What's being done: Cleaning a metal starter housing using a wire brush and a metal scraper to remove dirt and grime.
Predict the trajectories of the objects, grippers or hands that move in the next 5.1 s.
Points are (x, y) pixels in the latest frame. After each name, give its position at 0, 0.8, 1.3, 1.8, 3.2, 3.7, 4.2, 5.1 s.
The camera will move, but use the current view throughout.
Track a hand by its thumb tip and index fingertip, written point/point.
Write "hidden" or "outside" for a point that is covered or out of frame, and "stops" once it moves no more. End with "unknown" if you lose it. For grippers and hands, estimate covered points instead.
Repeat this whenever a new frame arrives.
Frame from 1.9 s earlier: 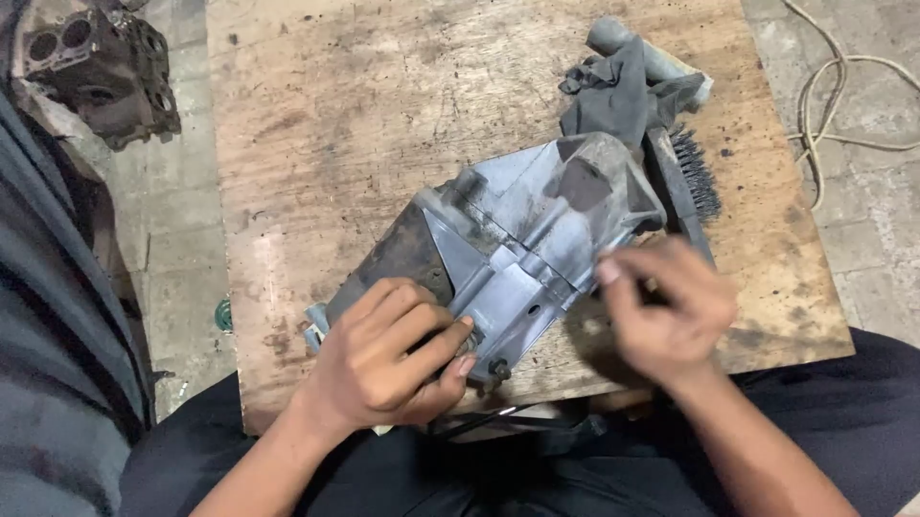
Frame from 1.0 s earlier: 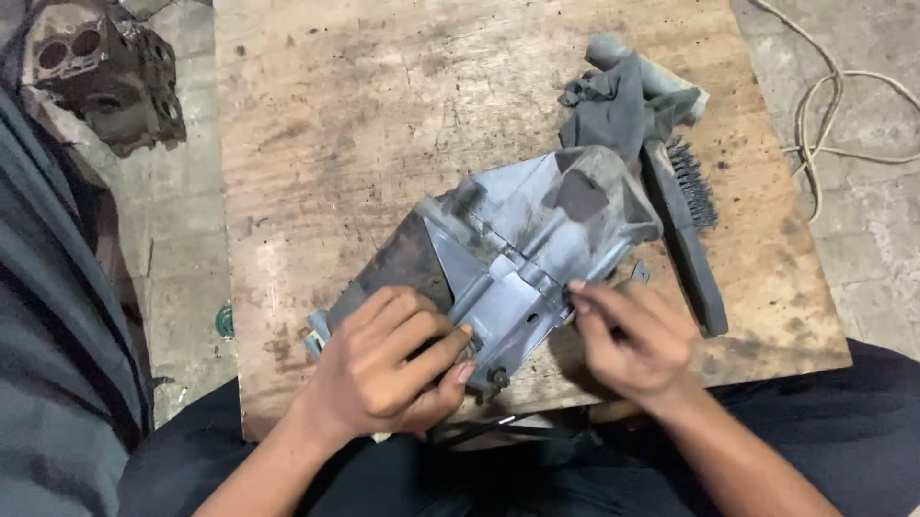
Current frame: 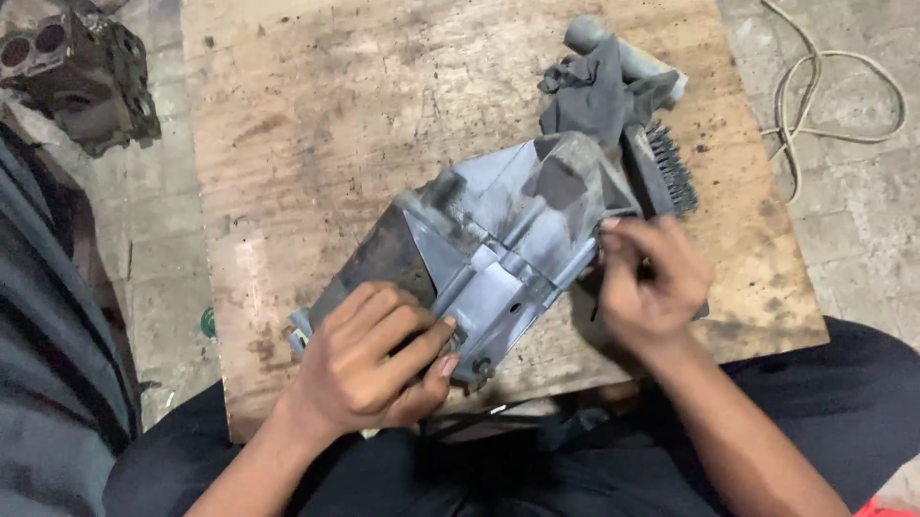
small dark piece of sandpaper: (604, 230) (580, 260) (566, 278) hidden (647, 245) (565, 283) hidden hidden
left hand: (450, 347)/(447, 327) (447, 347)/(448, 329) (445, 354)/(445, 333) (451, 354)/(451, 333) (448, 368)/(448, 341) (445, 361)/(446, 337) (442, 362)/(443, 341) (439, 355)/(440, 337)
right hand: (618, 245)/(607, 224) (615, 256)/(600, 251) (588, 271)/(573, 267) (590, 272)/(570, 266) (653, 258)/(666, 243) (576, 290)/(567, 280) (587, 283)/(578, 266) (596, 282)/(578, 257)

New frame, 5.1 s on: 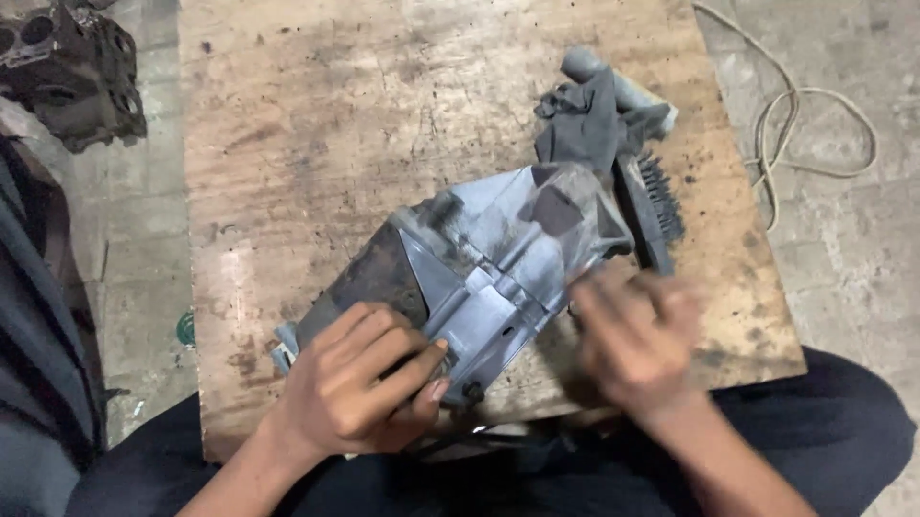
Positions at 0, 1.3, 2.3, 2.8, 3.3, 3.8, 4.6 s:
small dark piece of sandpaper: hidden (557, 298) (574, 283) (583, 276) hidden hidden (634, 284)
right hand: (593, 303)/(577, 277) (567, 307)/(556, 295) (600, 289)/(581, 270) (599, 284)/(589, 266) (599, 306)/(585, 279) (580, 333)/(561, 310) (639, 299)/(640, 288)

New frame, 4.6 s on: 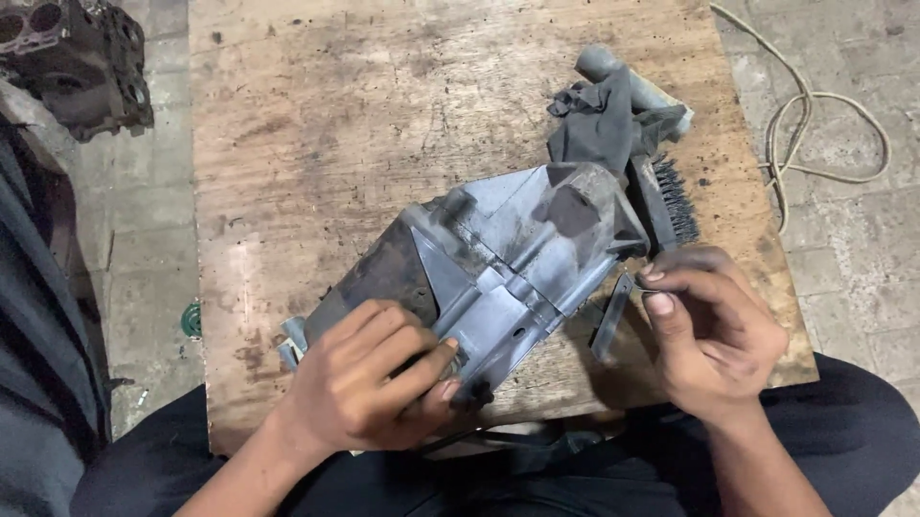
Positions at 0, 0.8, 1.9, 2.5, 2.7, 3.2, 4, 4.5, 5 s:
small dark piece of sandpaper: (644, 281) (572, 285) (572, 291) (552, 305) (568, 293) (590, 270) (600, 266) (595, 261) (602, 255)
right hand: (649, 297)/(650, 286) (610, 312)/(568, 279) (573, 290)/(560, 290) (566, 326)/(545, 310) (564, 299)/(555, 298) (589, 281)/(573, 268) (590, 288)/(580, 269) (594, 278)/(584, 272) (610, 274)/(590, 269)

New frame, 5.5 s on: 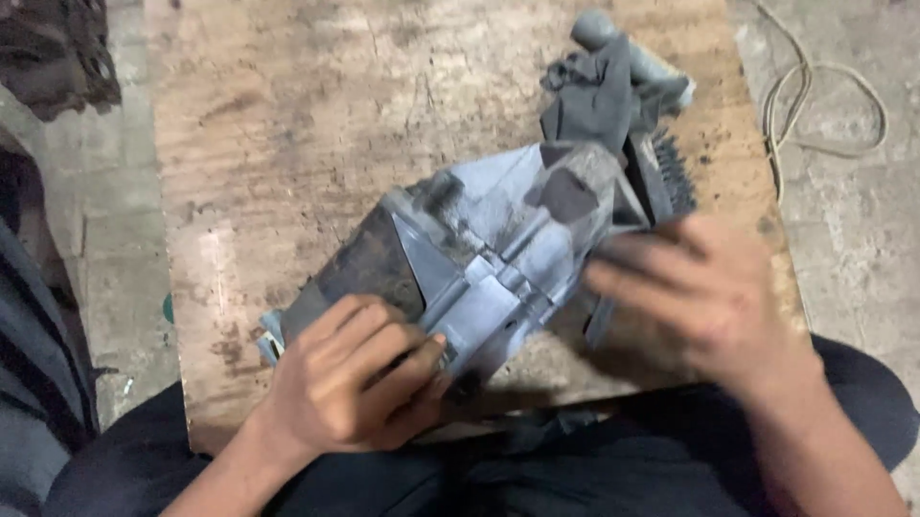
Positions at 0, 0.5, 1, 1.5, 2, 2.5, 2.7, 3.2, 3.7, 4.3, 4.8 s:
small dark piece of sandpaper: (599, 253) (588, 262) (594, 266) (553, 303) (643, 261) (632, 265) (614, 271) (593, 266) (594, 272) (596, 278) (572, 294)
right hand: (593, 277)/(581, 268) (595, 281)/(577, 276) (604, 272)/(578, 274) (586, 327)/(559, 316) (649, 279)/(657, 257) (639, 287)/(636, 255) (621, 286)/(620, 264) (606, 290)/(589, 268) (581, 296)/(584, 283) (613, 281)/(599, 273) (569, 324)/(557, 310)

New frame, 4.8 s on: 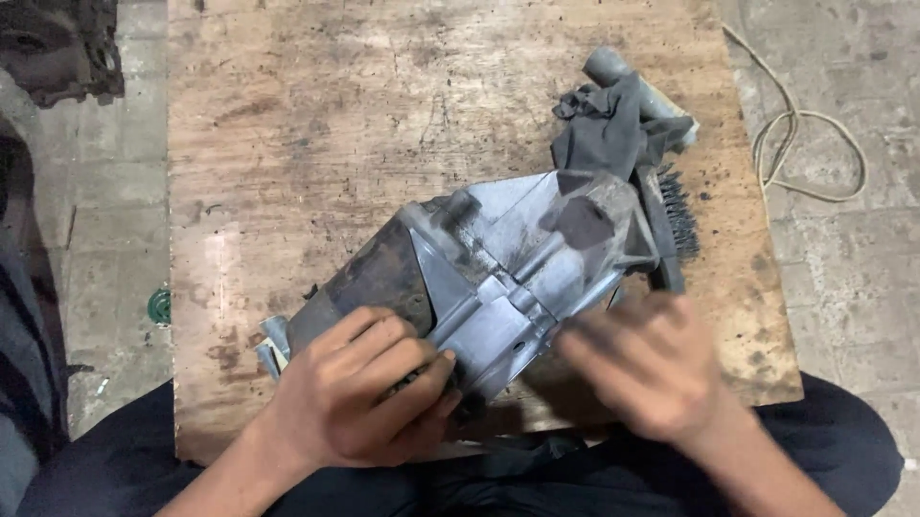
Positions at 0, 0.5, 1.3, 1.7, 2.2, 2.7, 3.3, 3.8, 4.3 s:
small dark piece of sandpaper: (573, 314) (550, 328) hidden hidden (561, 328) (560, 325) hidden hidden hidden
right hand: (569, 344)/(558, 330) (550, 343)/(552, 339) (589, 326)/(576, 312) (596, 316)/(590, 307) (578, 346)/(562, 333) (577, 345)/(565, 324) (607, 319)/(587, 311) (588, 349)/(576, 325) (534, 422)/(518, 404)

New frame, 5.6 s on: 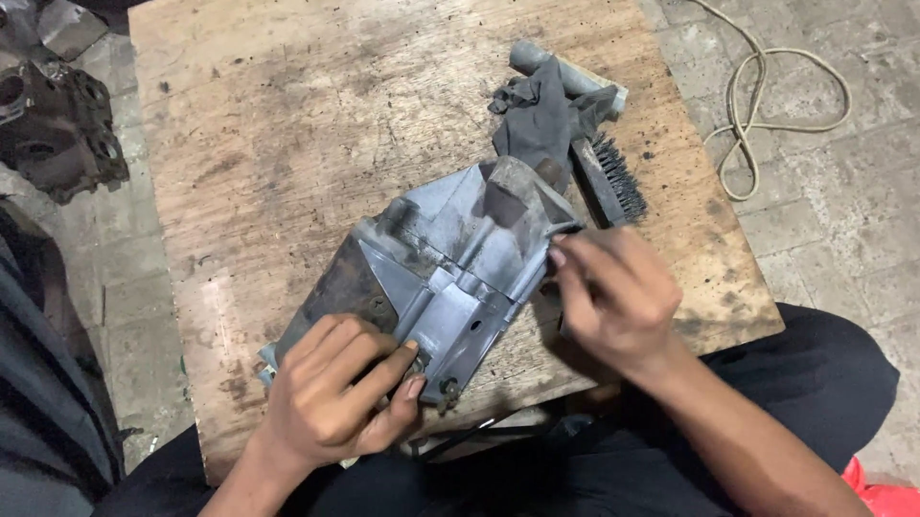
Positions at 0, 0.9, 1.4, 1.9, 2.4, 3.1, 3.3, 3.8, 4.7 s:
small dark piece of sandpaper: (553, 247) (545, 266) (541, 276) (555, 273) (570, 270) (551, 266) (544, 276) (521, 309) (525, 300)
left hand: (419, 373)/(413, 354) (412, 381)/(408, 363) (413, 383)/(410, 366) (412, 379)/(408, 362) (416, 378)/(407, 363) (411, 379)/(407, 360) (401, 382)/(402, 364) (405, 378)/(403, 364) (402, 370)/(399, 359)
right hand: (564, 249)/(555, 241) (541, 286)/(538, 286) (545, 282)/(543, 274) (555, 281)/(549, 282) (573, 282)/(573, 264) (548, 276)/(553, 279) (548, 277)/(559, 286) (525, 308)/(528, 309) (532, 297)/(542, 301)

